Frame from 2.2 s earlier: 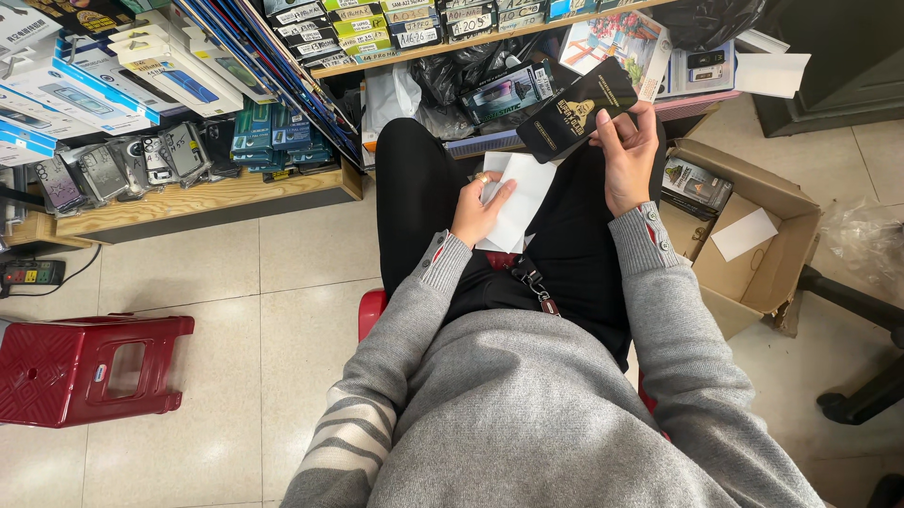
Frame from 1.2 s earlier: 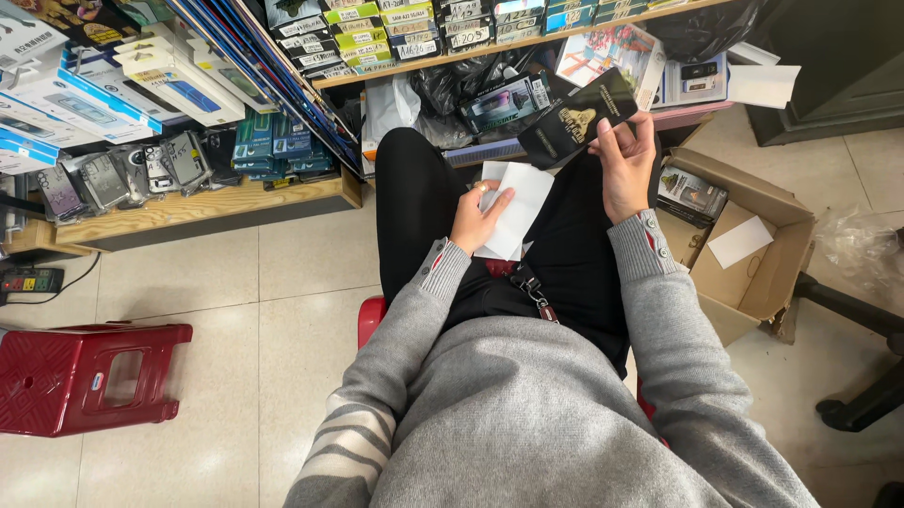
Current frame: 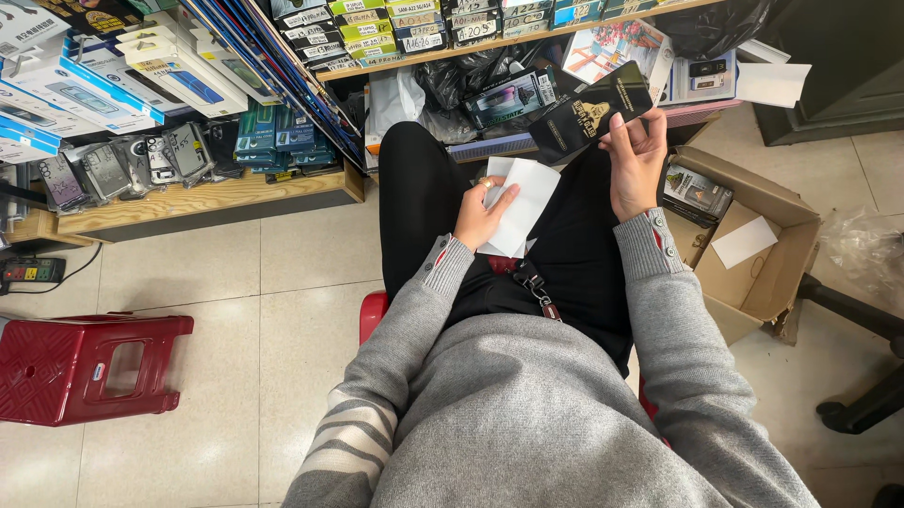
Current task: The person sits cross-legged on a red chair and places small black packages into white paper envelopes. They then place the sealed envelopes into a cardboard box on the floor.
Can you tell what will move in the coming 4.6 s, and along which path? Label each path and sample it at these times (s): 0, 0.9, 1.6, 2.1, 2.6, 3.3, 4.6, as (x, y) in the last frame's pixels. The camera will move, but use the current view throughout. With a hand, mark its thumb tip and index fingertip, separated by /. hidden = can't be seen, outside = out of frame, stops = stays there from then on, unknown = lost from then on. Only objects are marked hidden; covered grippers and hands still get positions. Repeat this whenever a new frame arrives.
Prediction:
black screen protector with gold logo: (590, 113) (580, 120) (584, 120) (581, 125) (584, 126) (553, 137) hidden
white paper envelope: (521, 206) (522, 204) (523, 201) (523, 203) (523, 203) (523, 206) (600, 133)
white paper envelope: (497, 167) (497, 166) (496, 163) (496, 163) (496, 164) (497, 165) (577, 91)
left hand: (520, 188)/(516, 187) (517, 185)/(514, 185) (515, 184)/(513, 183) (514, 184)/(513, 181) (516, 184)/(513, 182) (515, 184)/(514, 182) (589, 119)/(589, 115)
right hand: (620, 118)/(636, 114) (606, 122)/(622, 116) (611, 119)/(627, 113) (607, 122)/(620, 115) (609, 121)/(621, 113) (569, 140)/(586, 105) (609, 123)/(623, 98)

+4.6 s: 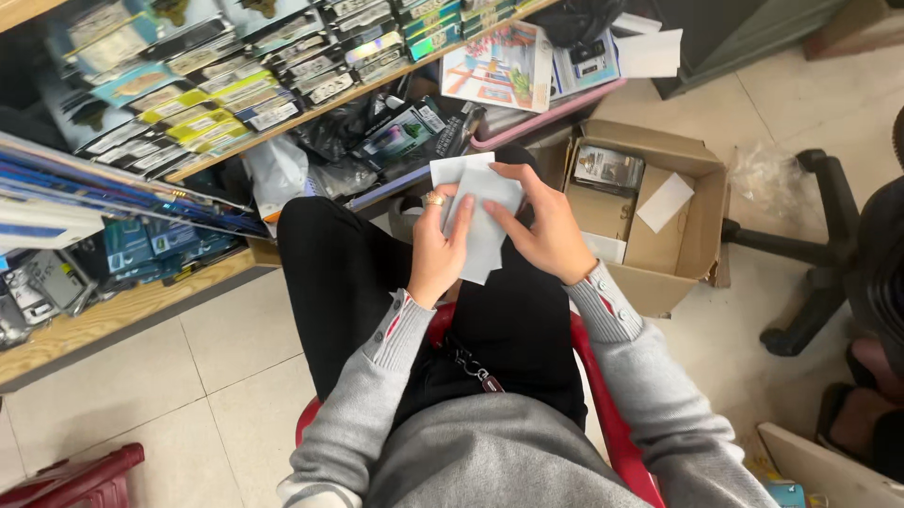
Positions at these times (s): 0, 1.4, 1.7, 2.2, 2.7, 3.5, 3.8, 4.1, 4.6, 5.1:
white paper envelope: (483, 220) (581, 243) (577, 244) (607, 251) stops
white paper envelope: (448, 172) (435, 234) (434, 235) (436, 231) (414, 252) (409, 254) (412, 250) (412, 254) (430, 267) (420, 272)
left hand: (469, 201)/(469, 193) (424, 224)/(427, 212) (423, 229)/(422, 213) (432, 224)/(400, 191) (414, 240)/(397, 218) (429, 273)/(388, 231) (427, 273)/(394, 231) (425, 274)/(394, 233) (452, 276)/(417, 237) (417, 252)/(394, 218)
right hand: (490, 205)/(496, 175) (585, 252)/(591, 231) (585, 254)/(588, 238) (584, 139)/(585, 133) (423, 223)/(415, 210) (430, 238)/(420, 231) (424, 240)/(422, 238) (426, 238)/(429, 230) (479, 180)/(479, 181) (506, 164)/(498, 166)

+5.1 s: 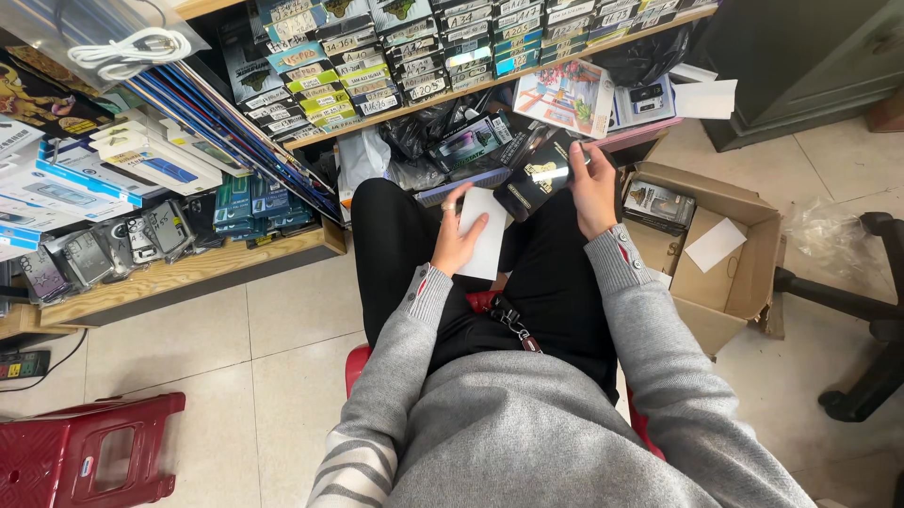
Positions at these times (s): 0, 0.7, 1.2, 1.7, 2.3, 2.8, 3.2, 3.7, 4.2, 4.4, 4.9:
white paper envelope: (482, 233) (486, 253) (478, 245) (484, 251) (481, 247) (486, 257) (482, 253) (485, 253) (487, 245) (475, 235) (487, 228)
black screen protector with gold logo: (541, 175) (510, 184) (489, 164) (506, 174) (496, 170) (511, 186) (501, 174) (507, 178) (510, 179) (533, 159) (530, 153)
left hand: (482, 214)/(468, 182) (490, 212)/(489, 209) (476, 203)/(481, 205) (485, 211)/(486, 209) (483, 205)/(486, 205) (490, 215)/(492, 214) (486, 206)/(488, 206) (484, 213)/(487, 210) (487, 218)/(490, 208) (472, 213)/(472, 200) (493, 226)/(477, 201)
right hand: (571, 143)/(563, 147) (546, 158)/(554, 134) (490, 211)/(473, 192) (529, 167)/(514, 156) (491, 205)/(477, 183) (519, 171)/(504, 160) (492, 207)/(481, 182) (523, 169)/(510, 159) (529, 172)/(538, 148) (553, 157)/(570, 130) (550, 156)/(571, 132)

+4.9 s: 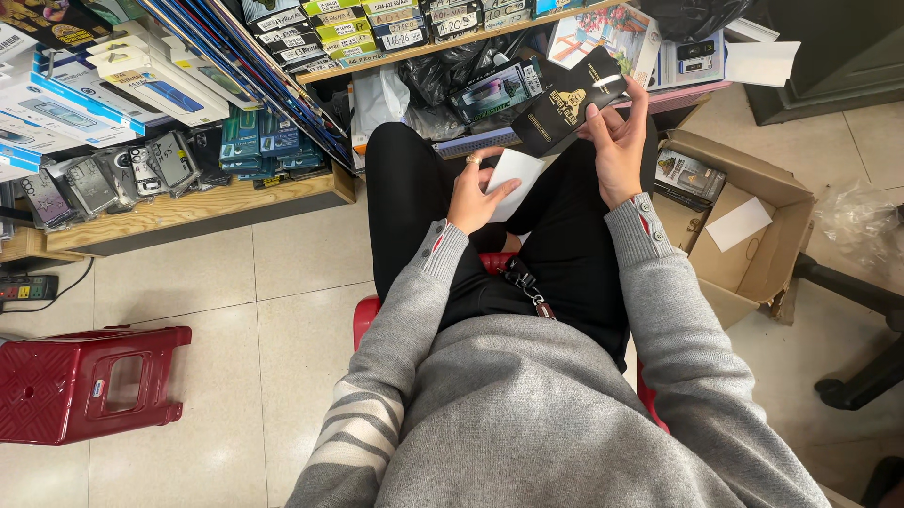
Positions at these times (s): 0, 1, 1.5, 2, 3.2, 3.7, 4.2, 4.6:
white paper envelope: (511, 183) (510, 186) (512, 188) (562, 142) (633, 254) (633, 255) hidden hidden
black screen protector with gold logo: (569, 103) (557, 112) (535, 125) hidden hidden hidden hidden hidden
stack of white envelopes: (658, 250) (658, 250) (658, 250) (658, 250) (658, 250) (639, 242) (652, 243) (650, 223)
left hand: (518, 182)/(503, 154) (511, 172)/(504, 157) (513, 170)/(509, 159) (536, 142)/(531, 123) (448, 151)/(440, 122) (449, 149)/(440, 123) (449, 149)/(443, 121) (444, 156)/(444, 120)
right hand: (591, 109)/(618, 83) (578, 115)/(603, 74) (545, 146)/(556, 98) (583, 134)/(588, 118) (647, 267)/(655, 250) (639, 264)/(655, 250) (665, 262)/(663, 257) (666, 239)/(664, 230)

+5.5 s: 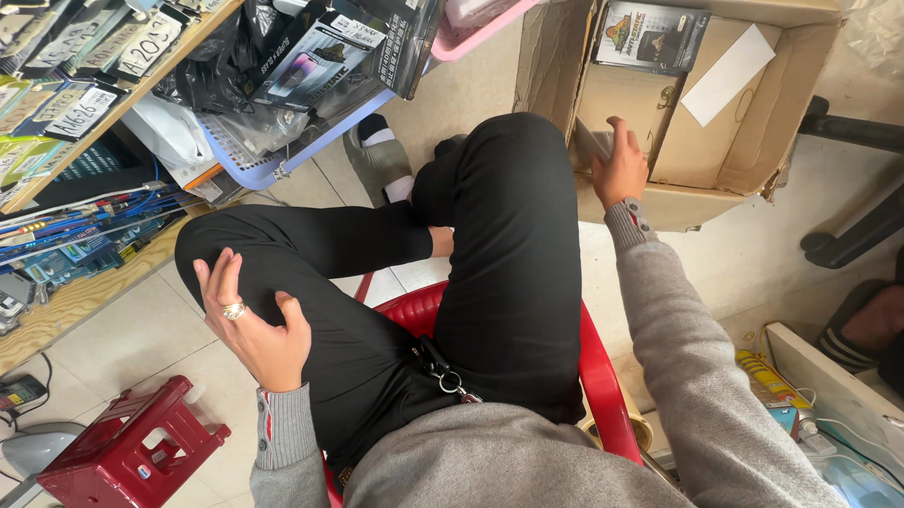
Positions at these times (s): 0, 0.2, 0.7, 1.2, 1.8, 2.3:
stack of white envelopes: (593, 145) (602, 144) (678, 119) (662, 256) (578, 270) (418, 235)
left hand: (276, 297)/(238, 256) (276, 303)/(237, 257) (276, 271)/(247, 238) (595, 254)/(671, 195) (590, 332)/(615, 250) (466, 272)/(397, 195)
right hand: (595, 160)/(609, 124) (595, 151)/(621, 137) (671, 125)/(711, 105) (622, 265)/(664, 229) (604, 316)/(584, 252) (416, 335)/(410, 264)

